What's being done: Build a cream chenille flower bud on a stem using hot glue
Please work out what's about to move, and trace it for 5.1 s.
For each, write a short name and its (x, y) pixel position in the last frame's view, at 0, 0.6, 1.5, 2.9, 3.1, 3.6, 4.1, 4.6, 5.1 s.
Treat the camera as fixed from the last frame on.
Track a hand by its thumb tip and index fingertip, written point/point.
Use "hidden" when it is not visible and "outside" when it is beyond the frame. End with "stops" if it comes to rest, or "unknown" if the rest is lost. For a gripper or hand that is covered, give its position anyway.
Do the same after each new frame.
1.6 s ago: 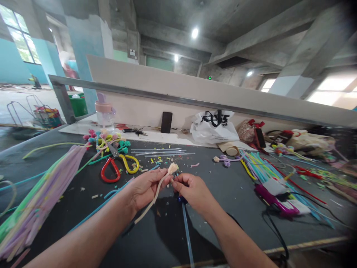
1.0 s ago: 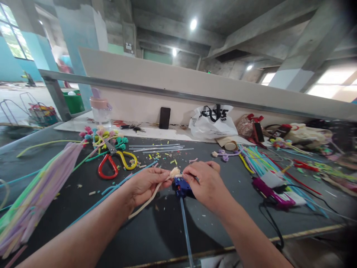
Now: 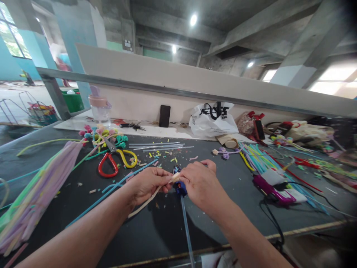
cream chenille flower bud on stem: (168, 181) (171, 181) (170, 180) (171, 180) (170, 180) (170, 180) (172, 181) (173, 186) (175, 186)
left hand: (176, 179)/(176, 182) (178, 180)/(172, 184) (178, 178)/(169, 181) (175, 182)/(171, 183) (174, 183)/(171, 184) (171, 184)/(171, 184) (173, 185)/(171, 185) (178, 178)/(180, 185) (181, 181)/(182, 189)
right hand: (185, 177)/(183, 182) (185, 178)/(182, 185) (184, 175)/(180, 176) (176, 180)/(174, 178) (175, 180)/(174, 178) (175, 181)/(174, 179) (177, 182)/(175, 180) (182, 184)/(181, 181) (190, 183)/(187, 179)

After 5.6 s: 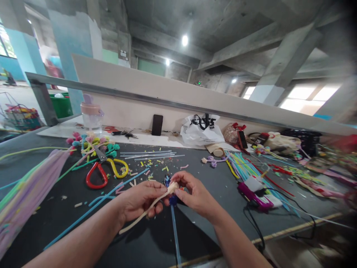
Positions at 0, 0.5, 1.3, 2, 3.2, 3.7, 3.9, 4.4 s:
cream chenille flower bud on stem: (166, 194) (166, 194) (165, 195) (164, 188) (164, 189) (165, 185) stops
left hand: (169, 190)/(170, 196) (169, 189)/(171, 197) (169, 189)/(168, 199) (166, 184)/(167, 190) (166, 183)/(168, 194) (167, 186)/(163, 191) stops
right hand: (176, 191)/(172, 182) (176, 192)/(172, 187) (174, 193)/(172, 188) (191, 167)/(189, 182) (172, 182)/(173, 180) (173, 183)/(170, 174) (173, 183)/(171, 178) (177, 182)/(174, 174)

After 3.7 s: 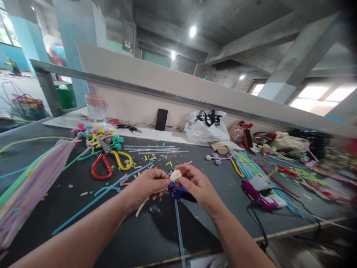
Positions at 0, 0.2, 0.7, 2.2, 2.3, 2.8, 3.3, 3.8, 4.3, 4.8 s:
cream chenille flower bud on stem: (171, 179) (171, 180) (170, 180) (137, 145) (140, 148) (157, 162) (160, 163) (162, 164) (164, 163) (161, 164)
blue hot glue gun: (180, 193) (180, 193) (180, 193) (180, 193) (180, 193) (180, 193) (180, 193) (184, 183) (197, 185) (194, 187)
left hand: (173, 181)/(168, 186) (172, 184)/(169, 185) (173, 181)/(169, 185) (139, 149)/(138, 150) (143, 152)/(142, 153) (160, 167)/(155, 172) (162, 168)/(159, 175) (163, 168)/(160, 173) (166, 167)/(161, 167) (164, 170)/(157, 169)
right hand: (180, 179)/(177, 169) (180, 178)/(177, 173) (183, 177)/(180, 169) (156, 179)/(155, 179) (157, 176)/(156, 178) (160, 190)/(159, 195) (197, 195)/(189, 182) (192, 189)/(188, 182) (190, 187)/(191, 185) (188, 188)/(188, 185)

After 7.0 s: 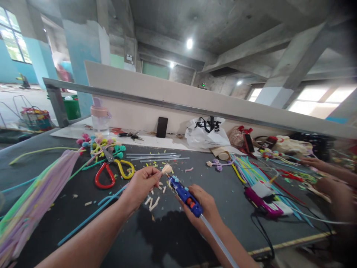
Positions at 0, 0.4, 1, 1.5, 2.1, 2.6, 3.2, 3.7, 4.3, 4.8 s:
cream chenille flower bud on stem: (163, 173) (162, 173) (162, 173) (163, 173) (163, 174) (158, 170) (157, 168) (163, 174) (170, 183) (170, 185)
blue hot glue gun: (185, 197) (186, 197) (185, 198) (184, 196) (185, 196) (194, 191) (193, 195) stops
short cream chenille piece: hidden hidden hidden hidden hidden (160, 183) (159, 186) (176, 181) (176, 184) (175, 185)
left hand: (164, 172)/(161, 180) (163, 173)/(161, 180) (161, 175)/(160, 181) (160, 177)/(161, 181) (159, 176)/(159, 181) (160, 169)/(157, 176) (159, 169)/(156, 175) (164, 174)/(159, 181) (168, 186)/(166, 192) (169, 187)/(168, 194)
right hand: (185, 201)/(187, 201) (188, 202)/(189, 202) (187, 204)/(188, 205) (186, 202)/(186, 202) (184, 201)/(186, 203) (197, 201)/(194, 193) (167, 192)/(162, 192) (180, 182)/(175, 183) (181, 185)/(180, 190) (180, 186)/(178, 191)

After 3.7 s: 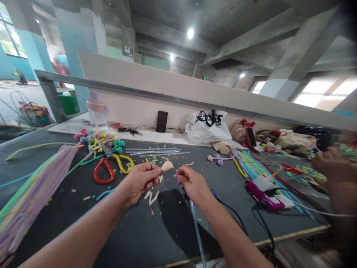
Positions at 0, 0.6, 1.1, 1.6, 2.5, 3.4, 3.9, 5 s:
cream chenille flower bud on stem: (162, 169) (170, 178) (169, 179) stops
left hand: (163, 169)/(158, 176) (167, 181)/(165, 186) (168, 182)/(167, 189) (173, 182)/(166, 190) (169, 183)/(164, 187) (166, 184)/(162, 188) (166, 184)/(164, 188) (168, 181)/(166, 187)
right hand: (180, 177)/(175, 178) (180, 179)/(179, 185) (180, 181)/(177, 186) (179, 181)/(175, 186) (177, 183)/(176, 176) (175, 183)/(176, 180) (178, 185)/(173, 184) (174, 181)/(177, 182)

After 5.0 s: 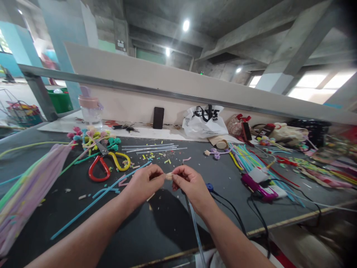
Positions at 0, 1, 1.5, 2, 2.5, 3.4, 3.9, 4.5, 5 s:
cream chenille flower bud on stem: (166, 177) (166, 181) (151, 160) (159, 167) (163, 170) (162, 170) (161, 167) stops
blue hot glue gun: (192, 184) (192, 184) (192, 184) (192, 184) (192, 184) (189, 180) (197, 177) (191, 184) (192, 185)
short cream chenille piece: (151, 195) (151, 195) (151, 195) (157, 194) (164, 183) hidden hidden hidden hidden
left hand: (165, 176)/(163, 182) (167, 178)/(162, 189) (155, 162)/(152, 166) (162, 168)/(157, 174) (165, 172)/(163, 175) (165, 171)/(160, 175) (158, 172)/(158, 176) stops
right hand: (171, 176)/(174, 176) (173, 178)/(174, 177) (165, 186)/(158, 183) (167, 190)/(162, 193) (163, 187)/(169, 183) (201, 189)/(191, 176) (192, 183)/(194, 182) (190, 190)/(189, 190) (191, 192)/(191, 191)

